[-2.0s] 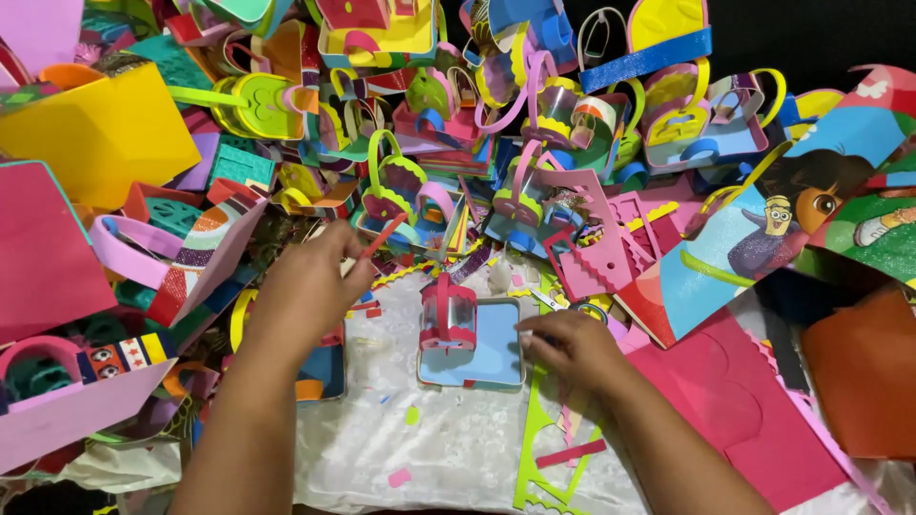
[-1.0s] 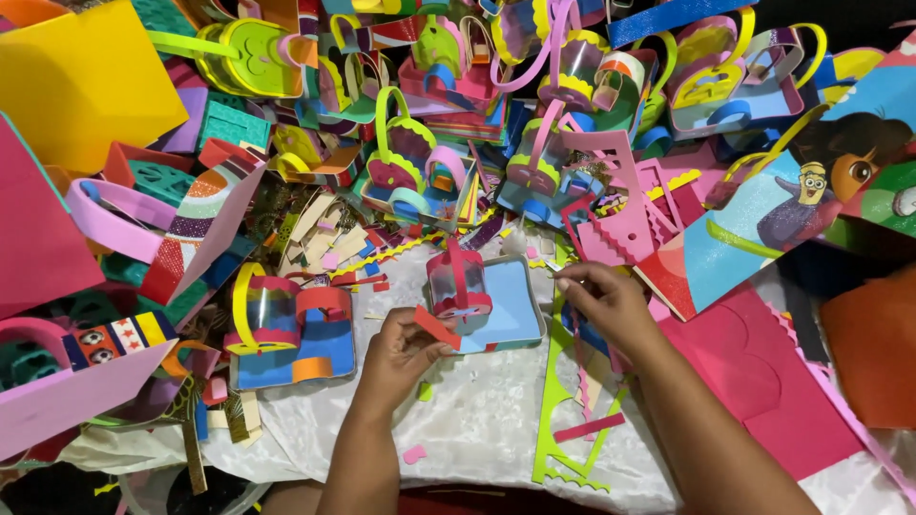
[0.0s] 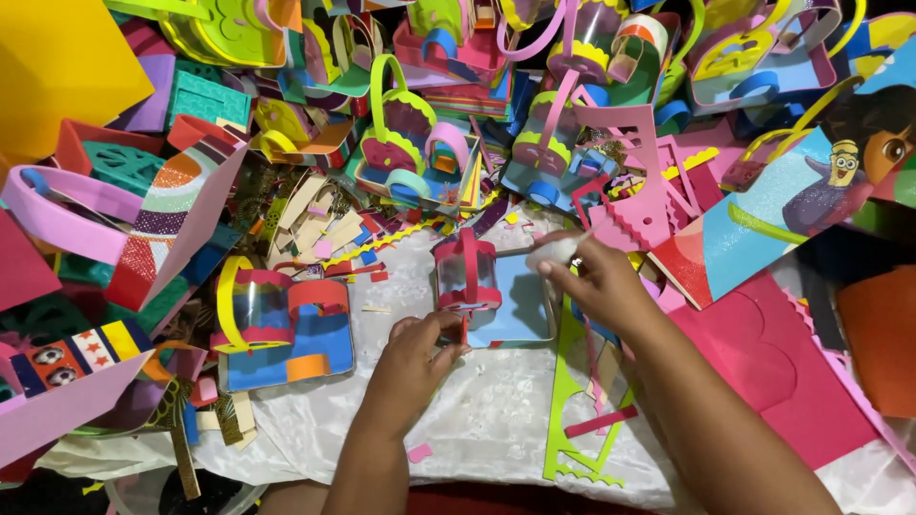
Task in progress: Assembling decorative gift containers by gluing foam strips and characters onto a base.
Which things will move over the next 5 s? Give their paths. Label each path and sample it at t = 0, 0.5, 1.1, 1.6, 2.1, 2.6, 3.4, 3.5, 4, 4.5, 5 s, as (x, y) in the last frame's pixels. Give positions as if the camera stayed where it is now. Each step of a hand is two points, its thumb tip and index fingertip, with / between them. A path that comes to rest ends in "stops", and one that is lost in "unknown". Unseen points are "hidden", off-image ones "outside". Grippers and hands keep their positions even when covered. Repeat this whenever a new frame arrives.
red foam strip: (462, 330) (470, 341) (489, 321) (492, 320) (484, 328) (480, 325) (497, 315) (490, 311) (469, 342) (482, 344) (491, 373)
white glue bottle: (554, 253) (545, 306) (544, 304) (545, 309) (525, 326) (524, 330) (547, 254) (540, 237) stops
black-handled scissors: (623, 283) (623, 283) (623, 283) (623, 283) (623, 283) (623, 283) (623, 283) (623, 283) (604, 280) (613, 301) (548, 379)
light blue tray with pink-trimmed clear container: (495, 296) (484, 287) stops
left hand: (465, 352)/(459, 326) (467, 355)/(469, 329) (462, 355)/(489, 326) (460, 356)/(479, 328) (470, 353)/(468, 338) (460, 348)/(471, 327) (470, 347)/(478, 327) (469, 345)/(474, 323) (467, 354)/(455, 308) (484, 349)/(494, 340) (498, 361)/(497, 375)
right hand: (543, 267)/(537, 256) (537, 321)/(539, 318) (535, 319)/(531, 306) (533, 322)/(539, 316) (514, 340)/(500, 327) (514, 343)/(494, 322) (539, 262)/(558, 267) (532, 247)/(549, 243) (609, 287)/(614, 259) (624, 320)/(604, 269) (549, 417)/(523, 373)

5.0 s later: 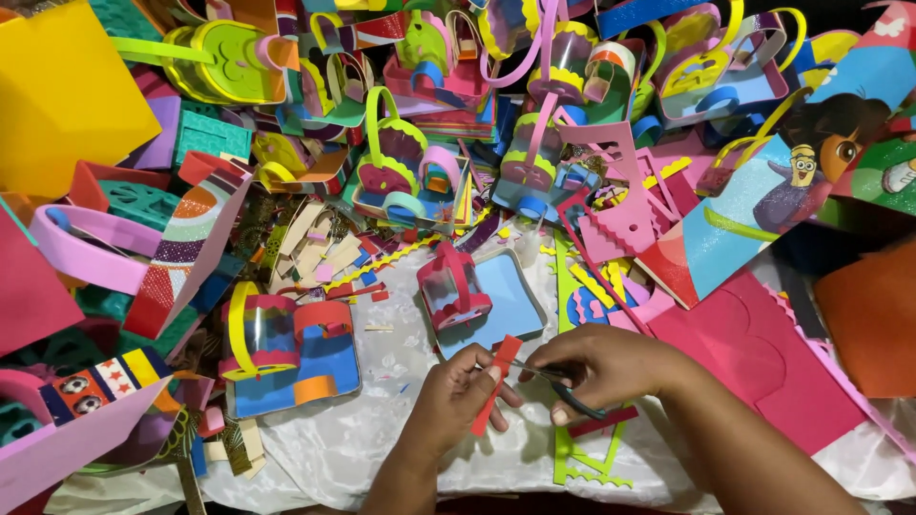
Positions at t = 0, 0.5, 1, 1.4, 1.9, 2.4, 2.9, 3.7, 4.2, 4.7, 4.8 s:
red foam strip: (495, 383) (494, 383) (495, 397) (463, 354) (493, 347) (480, 339) (476, 345) (479, 346) stops
black-handled scissors: (552, 381) (551, 372) (566, 375) (611, 353) (632, 355) stops
left hand: (501, 371)/(500, 385) (500, 364)/(508, 369) (504, 368)/(517, 374) (460, 365)/(467, 330) (472, 373)/(493, 322) (473, 359)/(472, 343) (466, 364)/(465, 349) (469, 371)/(469, 353) (468, 374)/(470, 354) (470, 371)/(469, 361) (472, 373)/(471, 364)
right hand: (554, 422)/(525, 381) (550, 417)/(528, 377) (555, 416)/(543, 377) (627, 372)/(619, 339) (504, 359)/(499, 348) (496, 348)/(489, 329) (496, 355)/(476, 335) (494, 354)/(475, 336) (490, 361)/(474, 337) (519, 305)/(522, 295) (534, 277)/(547, 251)

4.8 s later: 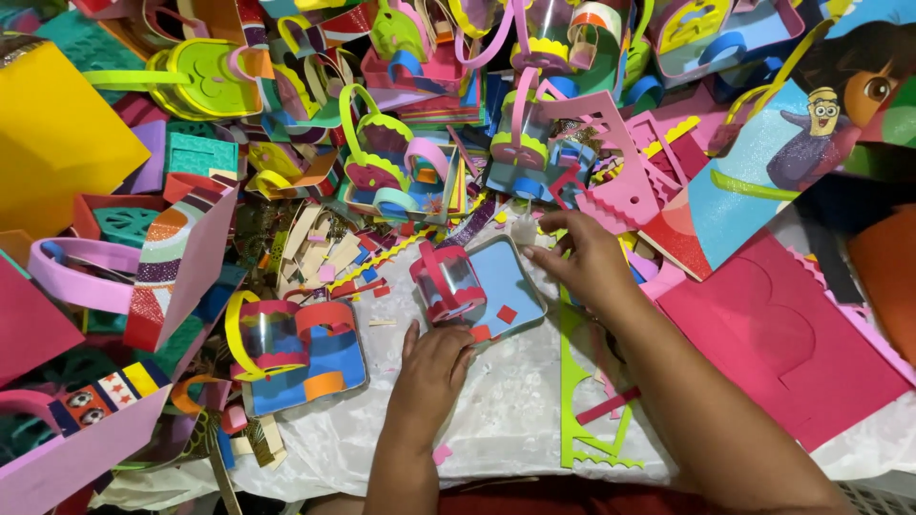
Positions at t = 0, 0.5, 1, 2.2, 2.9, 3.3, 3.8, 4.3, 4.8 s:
red foam strip: (479, 333) (485, 325) (445, 356) (453, 354) (466, 312) (497, 276) (546, 217) (546, 233) (547, 232)
white glue bottle: (524, 229) (533, 226) (564, 291) (560, 296) (624, 208) (664, 198) (816, 160) (756, 181) (716, 195)
left hand: (473, 355)/(472, 345) (472, 348)/(468, 328) (460, 370)/(461, 350) (474, 365)/(469, 348) (489, 325)/(480, 306) (503, 293)/(499, 284) (573, 232)/(532, 141) (549, 227)/(538, 178) (547, 222)/(534, 177)
right hand: (527, 255)/(540, 226) (522, 235)/(540, 232) (570, 303)/(545, 273) (552, 300)/(542, 287) (637, 198)/(608, 187) (672, 191)/(645, 183) (836, 150)/(786, 134) (760, 177)/(726, 159) (711, 194)/(690, 174)

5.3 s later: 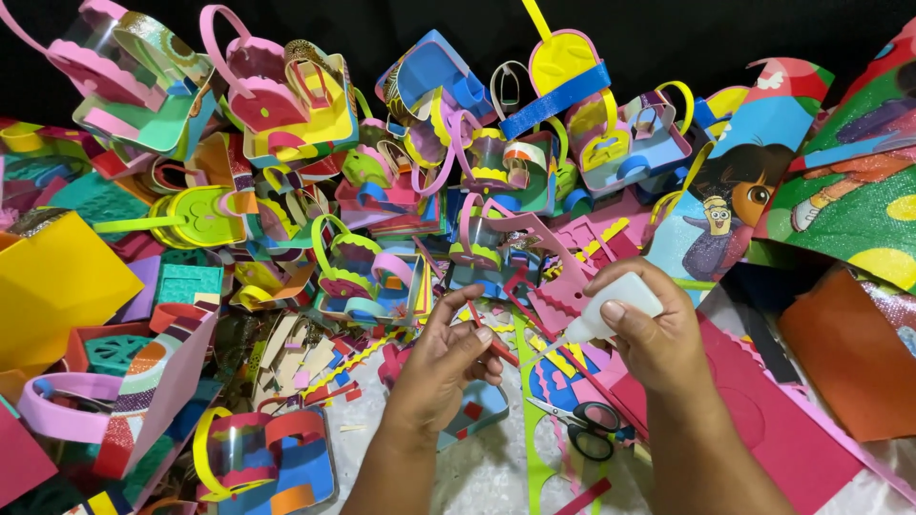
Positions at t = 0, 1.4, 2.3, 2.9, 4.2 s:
red foam strip: (492, 340) (531, 372) (534, 373) (406, 382) (442, 427)
white glue bottle: (613, 309) (645, 316) (644, 298) (505, 317) (495, 337)
left hand: (490, 335)/(482, 291) (531, 388)/(535, 357) (535, 391)/(537, 357) (420, 426)/(407, 396) (442, 441)/(436, 419)
right hand: (607, 307)/(595, 289) (642, 310)/(622, 297) (641, 293)/(624, 278) (507, 337)/(503, 303) (455, 432)/(443, 422)

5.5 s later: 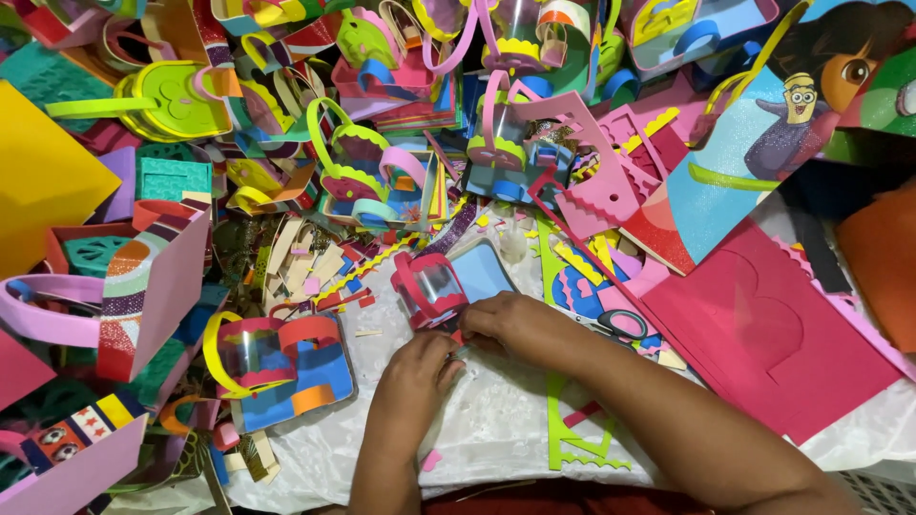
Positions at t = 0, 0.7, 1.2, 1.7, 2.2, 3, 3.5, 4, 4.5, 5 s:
right hand: (474, 339)/(470, 338) (475, 350)/(467, 334) (472, 352)/(451, 329) (477, 351)/(454, 329) (476, 350)/(455, 334) (475, 351)/(460, 334) (475, 347)/(460, 331) (472, 349)/(460, 331) (474, 349)/(457, 330) (471, 352)/(455, 324)

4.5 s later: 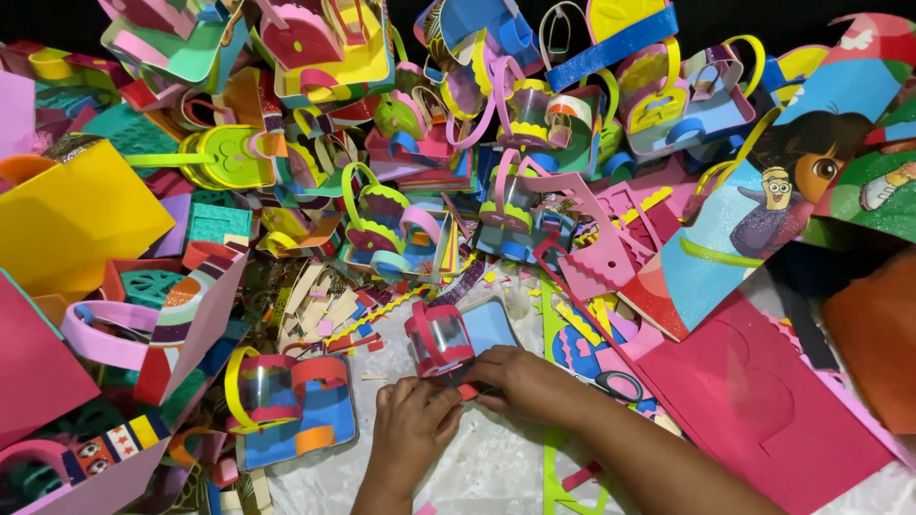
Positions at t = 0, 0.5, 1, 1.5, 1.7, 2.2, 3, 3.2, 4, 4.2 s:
gold glitter strip with beige back: hidden hidden hidden hidden hidden (428, 215) (515, 301) (512, 299) (499, 309) (496, 309)
left hand: (457, 406)/(458, 394) (461, 412)/(454, 394) (310, 274)/(305, 282) (290, 270)/(278, 278) (282, 265)/(275, 275) (382, 271)/(397, 243) (499, 318)/(512, 275) (491, 314)/(500, 283) (470, 308)/(477, 305) (465, 307)/(477, 288)
right hand: (476, 402)/(461, 382) (473, 405)/(459, 376) (559, 297)/(539, 320) (589, 270)/(560, 296) (582, 271)/(559, 296) (569, 282)/(557, 302) (524, 318)/(528, 301) (520, 315)/(519, 299) (502, 323)/(505, 319) (502, 327)/(509, 320)

